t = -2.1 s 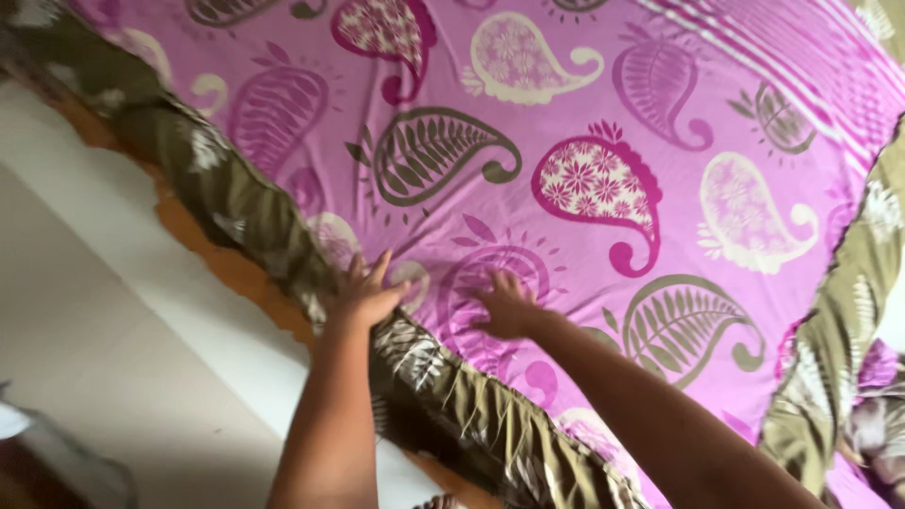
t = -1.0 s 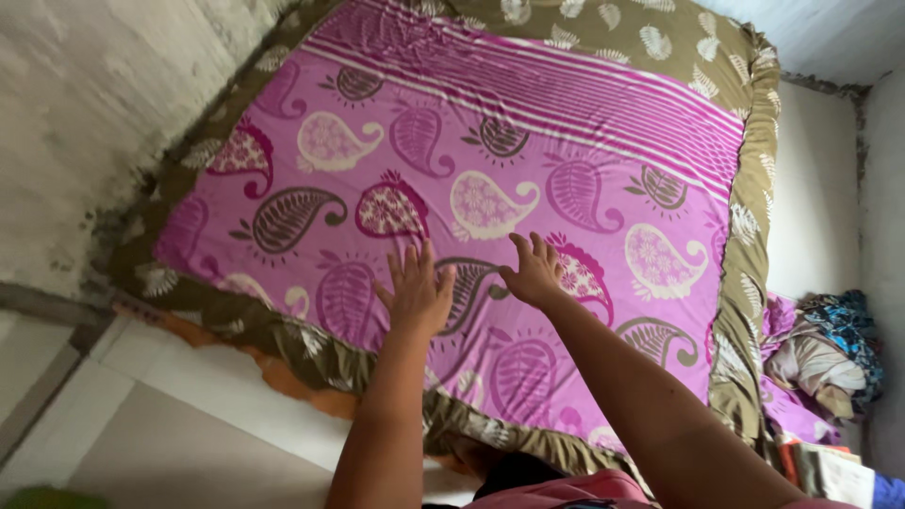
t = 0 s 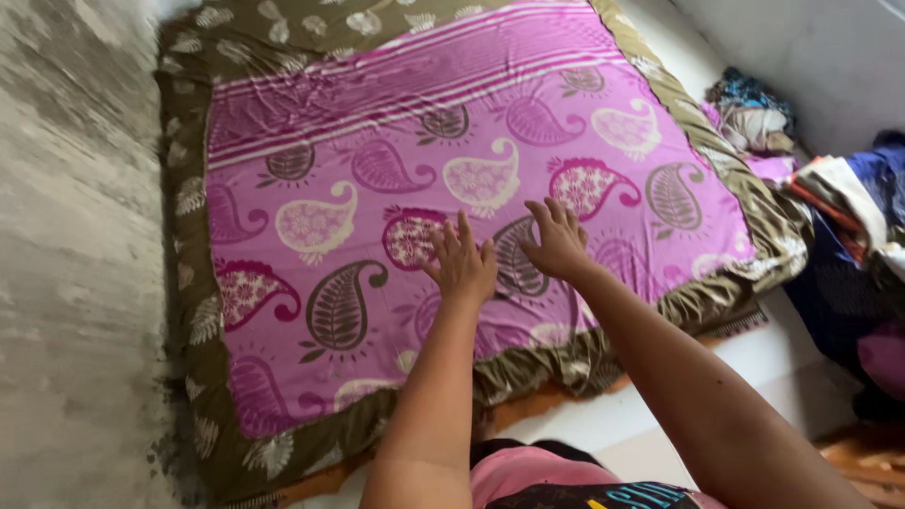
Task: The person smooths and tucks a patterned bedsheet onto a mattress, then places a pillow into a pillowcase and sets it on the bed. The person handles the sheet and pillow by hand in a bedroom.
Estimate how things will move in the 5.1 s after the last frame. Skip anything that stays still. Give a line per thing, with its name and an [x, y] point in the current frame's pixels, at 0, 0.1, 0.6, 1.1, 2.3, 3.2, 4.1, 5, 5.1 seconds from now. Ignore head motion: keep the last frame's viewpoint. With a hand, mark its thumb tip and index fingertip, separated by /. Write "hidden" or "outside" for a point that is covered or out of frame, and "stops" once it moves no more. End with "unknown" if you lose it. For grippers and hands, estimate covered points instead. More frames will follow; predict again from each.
pink paisley bedsheet with olive border: [431, 184] [431, 184] [431, 184] [431, 184] [354, 330] [392, 317] [338, 359] [313, 386] [316, 380]
left hand: [486, 240]/[459, 213] [479, 263]/[453, 235] [422, 375]/[394, 343] [282, 413]/[267, 376] [414, 409]/[417, 396] [451, 407]/[458, 375] [377, 431]/[372, 408] [220, 414]/[198, 412] [209, 417]/[194, 416]
right hand: [523, 244]/[531, 201] [521, 263]/[526, 219] [476, 368]/[484, 322] [376, 410]/[396, 375] [442, 397]/[448, 381] [486, 380]/[511, 372] [403, 375]/[415, 366] [262, 478]/[256, 455] [259, 462]/[252, 446]

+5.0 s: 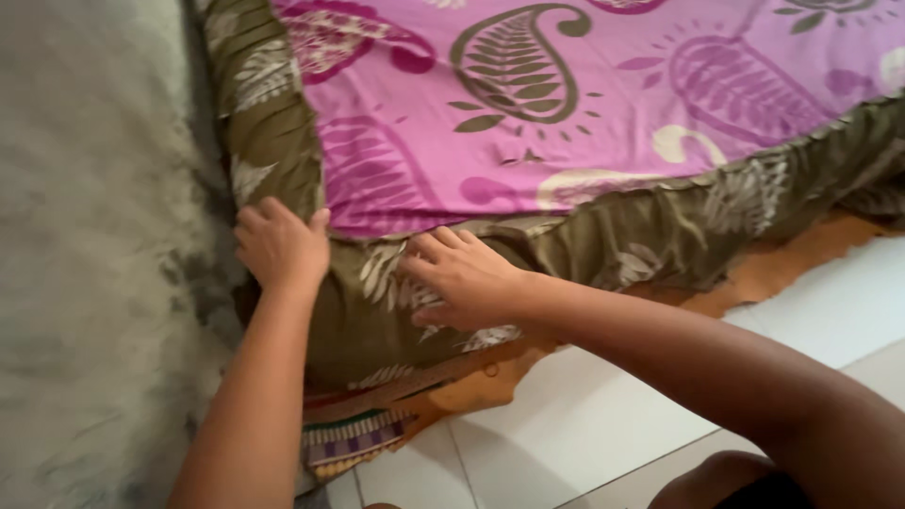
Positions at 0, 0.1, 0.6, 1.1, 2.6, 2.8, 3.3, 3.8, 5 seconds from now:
pink paisley bedsheet with olive border: [523, 113] [519, 115] [520, 115] [527, 122] [525, 101] [552, 64] stops
left hand: [318, 209]/[276, 206] [294, 225]/[264, 229] [285, 233]/[267, 226] [413, 326]/[424, 302] [318, 183]/[249, 172] [381, 139]/[329, 105] outside unknown
right hand: [426, 315]/[406, 270] [407, 293]/[391, 262] [390, 299]/[381, 260] [546, 312]/[528, 294] [428, 187]/[423, 175] [468, 152]/[462, 139] outside unknown

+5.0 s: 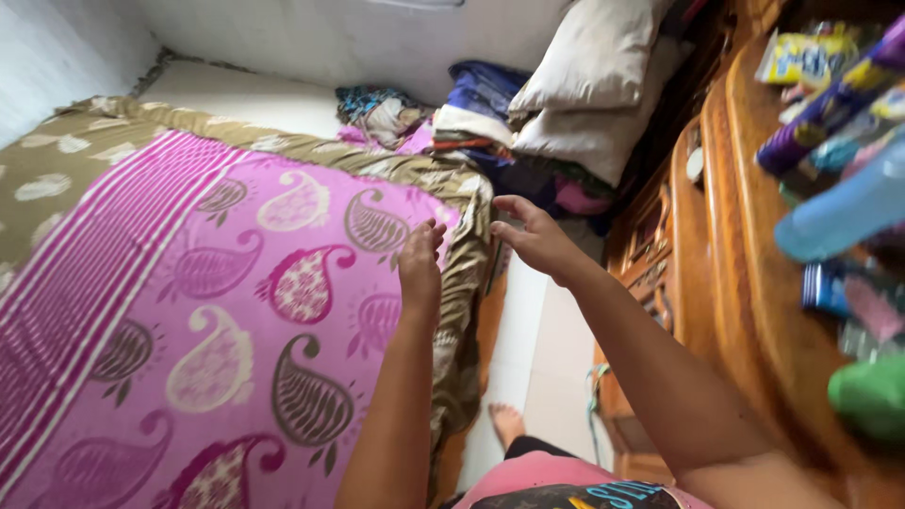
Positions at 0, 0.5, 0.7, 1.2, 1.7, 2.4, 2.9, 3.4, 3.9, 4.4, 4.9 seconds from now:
beige pillowcase: [471, 123] [471, 123] [471, 123] [471, 123] [471, 123] [466, 123] [440, 62] [410, 50] [414, 75] [403, 46] [387, 64]
left hand: [420, 227]/[432, 218] [444, 122]/[454, 121] [443, 92]/[453, 92] [433, 66]/[441, 71] [438, 88]/[444, 98] [443, 120]/[449, 128] [417, 81]/[421, 93] [404, 19]/[404, 26] [397, 30]/[381, 39] [393, 32]/[386, 35] [347, 33]/[352, 31]
right hand: [492, 225]/[492, 202] [502, 113]/[500, 100] [496, 83]/[493, 76] [487, 64]/[485, 59] [476, 117]/[473, 112] [480, 125]/[478, 129] [464, 24]/[466, 21] [433, 14]/[426, 9] [396, 23]/[396, 17] outside outside

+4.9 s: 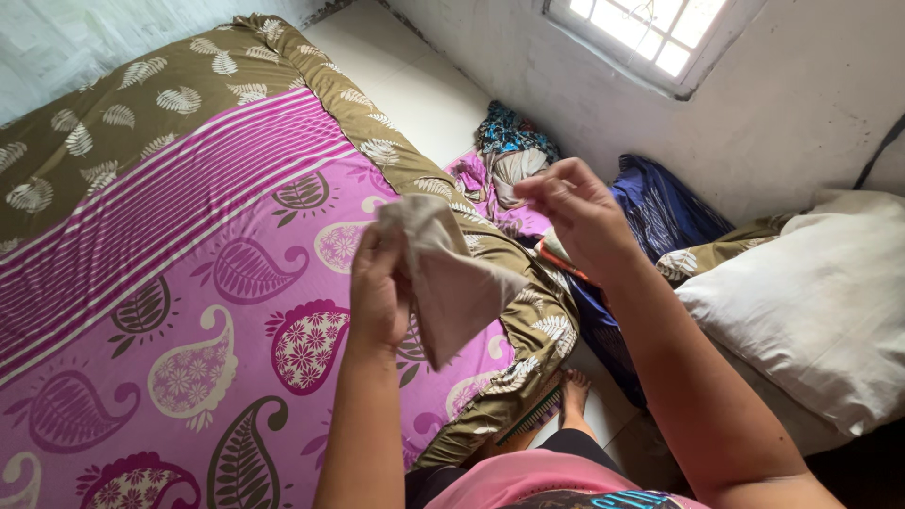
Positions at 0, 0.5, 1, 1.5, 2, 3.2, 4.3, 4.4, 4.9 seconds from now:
beige pillowcase: [450, 276] [452, 287] [474, 258] [463, 265] [443, 244] [444, 255] [722, 269] [732, 274] [700, 234]
off-white pillow: [809, 304] [809, 304] [809, 304] [809, 304] [809, 304] [809, 304] [809, 304] [809, 304] [830, 299]
left hand: [399, 232]/[406, 236] [385, 199]/[401, 195] [459, 306]/[448, 286] [439, 293]/[427, 262] [429, 211]/[449, 201] [318, 239]/[323, 232] [667, 227]/[688, 226] [675, 231]/[697, 230] [657, 205]/[672, 199]
right hand: [544, 180]/[541, 177] [491, 260]/[483, 211] [476, 192]/[465, 175] [505, 203]/[489, 191] [451, 278]/[440, 227] [572, 198]/[563, 175] [818, 267]/[829, 266] [822, 274]/[856, 276] [813, 315]/[840, 325]

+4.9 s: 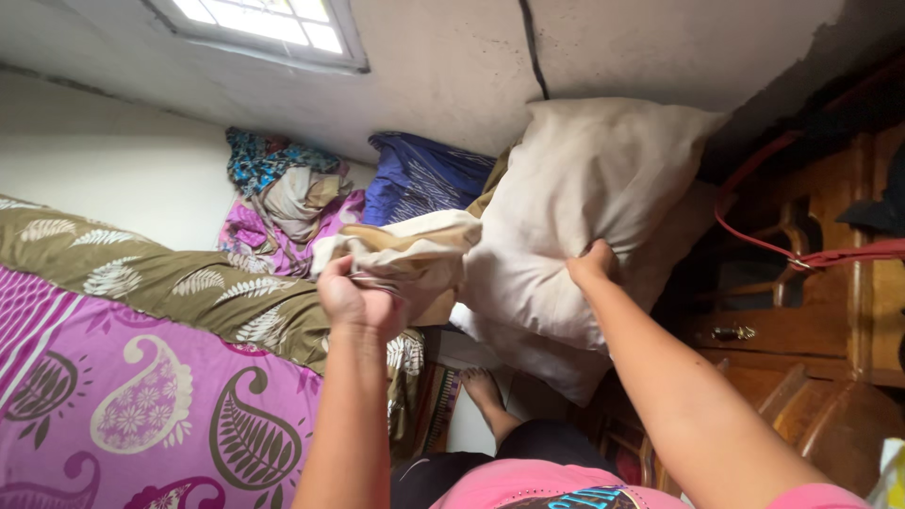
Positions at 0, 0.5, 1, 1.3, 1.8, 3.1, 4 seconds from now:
beige pillowcase: [407, 262] [364, 306] [302, 412] outside outside outside [65, 471]
off-white pillow: [580, 212] [502, 200] [313, 236] [269, 234] [265, 380] [303, 357] [326, 398]
left hand: [349, 257]/[361, 241] [283, 268]/[306, 250] [211, 334]/[252, 301] [112, 429]/[125, 374] outside [77, 498]/[88, 449] outside
right hand: [563, 251]/[589, 244] [515, 211]/[479, 188] [375, 333]/[335, 337] [319, 250]/[346, 198] [246, 387]/[241, 366] outside/[36, 461] [146, 440]/[118, 417]

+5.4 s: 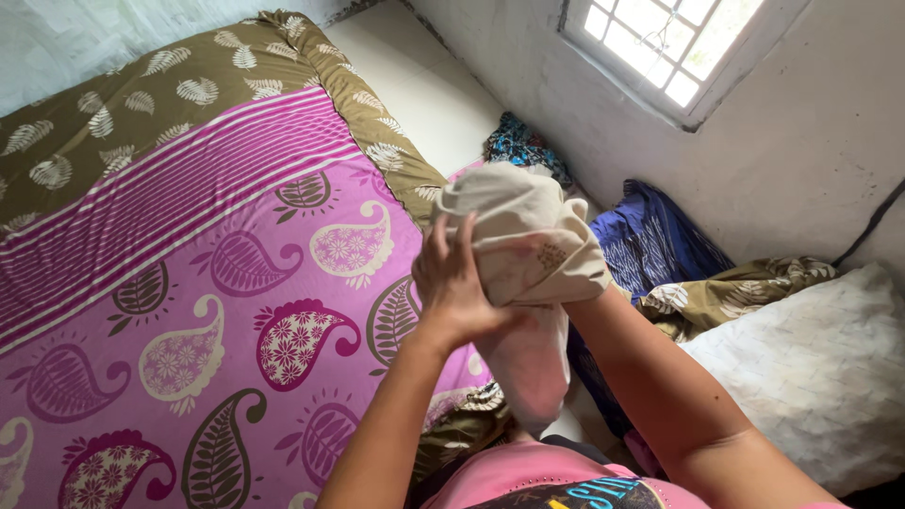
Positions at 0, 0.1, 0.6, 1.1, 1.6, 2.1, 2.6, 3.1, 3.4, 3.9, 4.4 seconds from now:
beige pillowcase: [520, 238] [493, 233] [422, 197] [391, 230] [299, 295] [234, 269] [274, 305] [258, 316] [299, 326] [315, 330] [278, 309]
off-white pillow: [520, 325] [509, 325] [443, 305] [462, 322] [432, 303] [267, 394] [295, 420] [300, 407] [323, 419] [341, 422] [313, 430]
left hand: [530, 302]/[479, 211] [514, 277]/[436, 212] [367, 241]/[364, 234] [332, 298]/[311, 289] [392, 323]/[385, 302] [86, 419]/[65, 421] [165, 410]/[119, 374] [135, 372]/[92, 352] [170, 347]/[164, 345] [227, 355]/[233, 364] [227, 396]/[232, 398]
right hand: [480, 229]/[465, 207] [465, 235]/[450, 214] [515, 232]/[507, 216] [487, 253]/[478, 234] [355, 334]/[348, 308] [344, 270]/[338, 263] [376, 256]/[359, 253] [313, 259]/[301, 259] [316, 271]/[306, 271] [307, 293]/[303, 290] [308, 262]/[313, 253]

